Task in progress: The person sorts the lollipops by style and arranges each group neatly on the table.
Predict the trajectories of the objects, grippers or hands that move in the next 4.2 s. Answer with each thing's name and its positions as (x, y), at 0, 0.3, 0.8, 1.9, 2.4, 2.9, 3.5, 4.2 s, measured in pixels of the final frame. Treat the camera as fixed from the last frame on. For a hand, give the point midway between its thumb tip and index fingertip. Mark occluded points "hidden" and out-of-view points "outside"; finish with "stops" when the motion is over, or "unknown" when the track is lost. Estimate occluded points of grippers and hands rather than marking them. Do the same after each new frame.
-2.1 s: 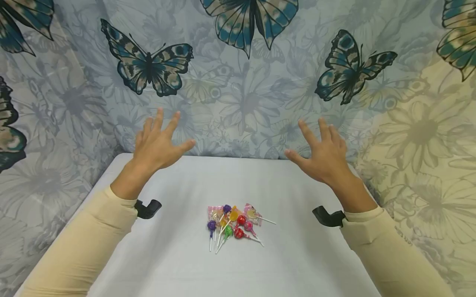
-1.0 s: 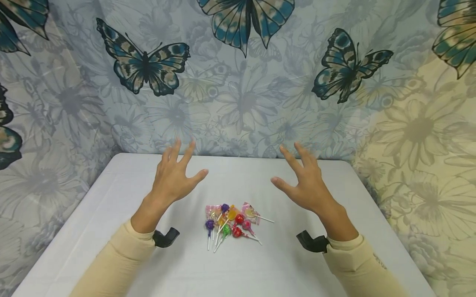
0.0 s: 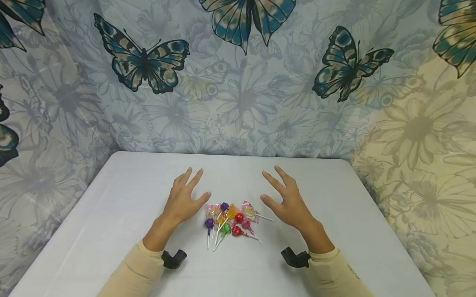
flat lollipop in pink wrapper: (212, 210) (212, 210) (212, 210) (214, 212) (214, 213) (209, 201) (205, 177) (204, 168)
left hand: (211, 182) (213, 191) (217, 200) (217, 212) (215, 211) (209, 197) (205, 173) (203, 164)
right hand: (269, 186) (264, 192) (258, 202) (255, 215) stops

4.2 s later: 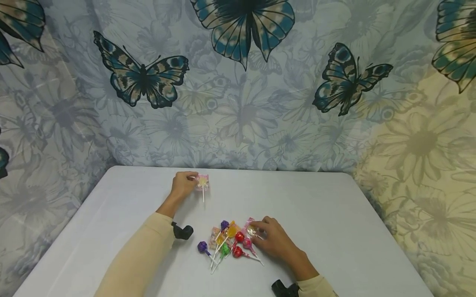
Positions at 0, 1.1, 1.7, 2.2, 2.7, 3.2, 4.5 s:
flat lollipop in pink wrapper: (251, 228) (251, 229) (253, 229) (255, 228) (258, 214) (254, 202) (240, 169)
right hand: (257, 233) (257, 234) (259, 234) (263, 230) (265, 217) (261, 207) (248, 172)

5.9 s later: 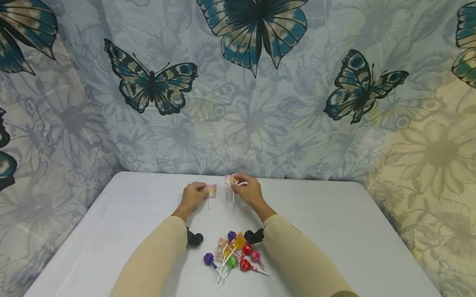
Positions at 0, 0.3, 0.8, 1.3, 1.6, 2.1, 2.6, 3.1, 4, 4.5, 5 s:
flat lollipop in pink wrapper: (232, 182) (231, 187) (229, 190) stops
right hand: (239, 182) (238, 185) (237, 190) (236, 191) (236, 191) (236, 192) (238, 192) (242, 185) (253, 177) (265, 184) (272, 200)

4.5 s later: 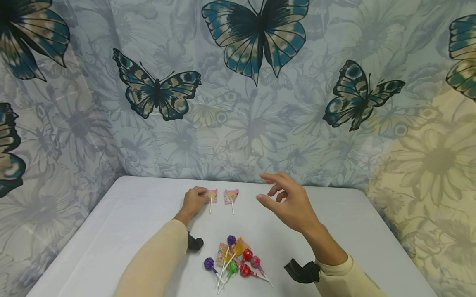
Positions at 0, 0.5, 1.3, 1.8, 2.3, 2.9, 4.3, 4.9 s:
right hand: (266, 188) (272, 203) (269, 222) (260, 229) (252, 235) (248, 241) (242, 245) (240, 246)

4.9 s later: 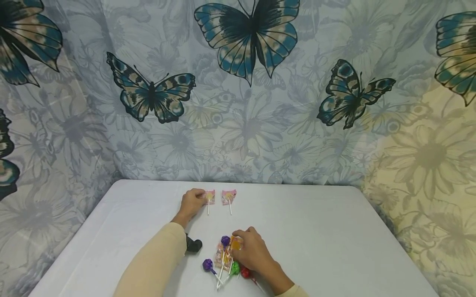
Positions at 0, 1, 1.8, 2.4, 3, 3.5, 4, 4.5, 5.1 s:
flat orange lollipop: (237, 243) (234, 242) (234, 236) (242, 230) (255, 219) (261, 204) (265, 188) (264, 180) (261, 178)
right hand: (238, 246) (237, 245) (240, 239) (250, 231) (263, 220) (269, 206) (274, 189) (273, 180) (269, 178)

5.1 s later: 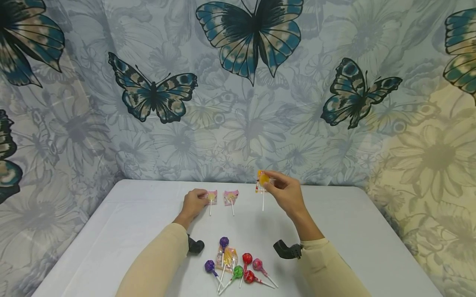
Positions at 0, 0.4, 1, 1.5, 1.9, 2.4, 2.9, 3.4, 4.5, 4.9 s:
flat orange lollipop: (263, 180) (261, 180) (256, 184) (254, 190) (252, 193) (251, 195) stops
right hand: (272, 179) (268, 179) (263, 184) (261, 189) (259, 193) (257, 194) (257, 196) (258, 197) (262, 187) (266, 184)

